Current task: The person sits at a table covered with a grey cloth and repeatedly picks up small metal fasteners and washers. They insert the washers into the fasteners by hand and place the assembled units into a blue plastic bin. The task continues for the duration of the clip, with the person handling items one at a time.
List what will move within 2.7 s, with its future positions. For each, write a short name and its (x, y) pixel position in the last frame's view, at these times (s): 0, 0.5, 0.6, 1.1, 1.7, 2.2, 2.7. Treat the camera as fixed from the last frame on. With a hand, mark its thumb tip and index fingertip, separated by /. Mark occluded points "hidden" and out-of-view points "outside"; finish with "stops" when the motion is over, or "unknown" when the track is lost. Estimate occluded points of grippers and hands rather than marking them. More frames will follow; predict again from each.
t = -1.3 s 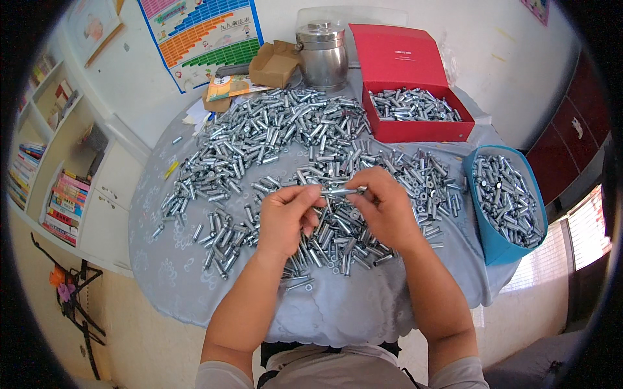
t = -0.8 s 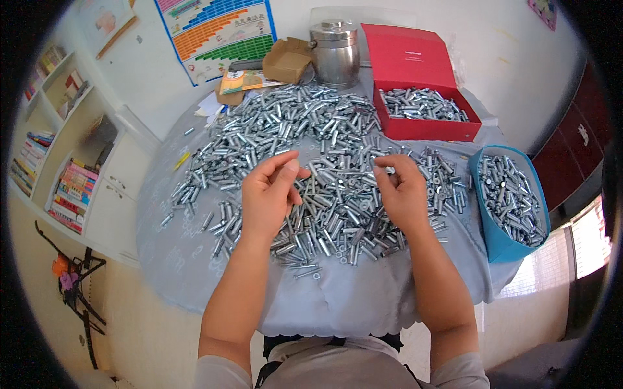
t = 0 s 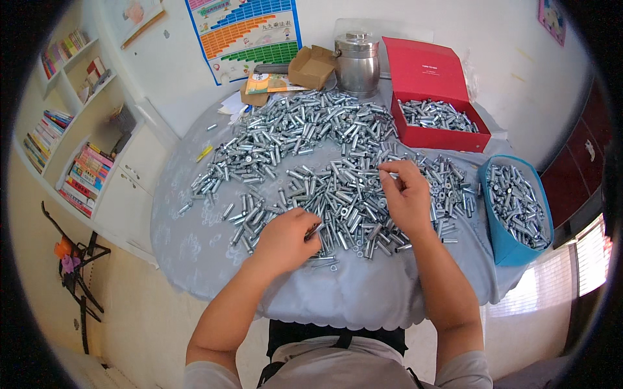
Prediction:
silver expansion bolt: (313, 230) (362, 184) stops
left hand: (314, 234)/(316, 223) (355, 186)/(355, 177) (353, 188)/(354, 179) (349, 190)/(352, 183) stops
right hand: (385, 175)/(385, 169) (379, 184)/(376, 192) (380, 184)/(376, 189) (379, 191)/(377, 185) stops

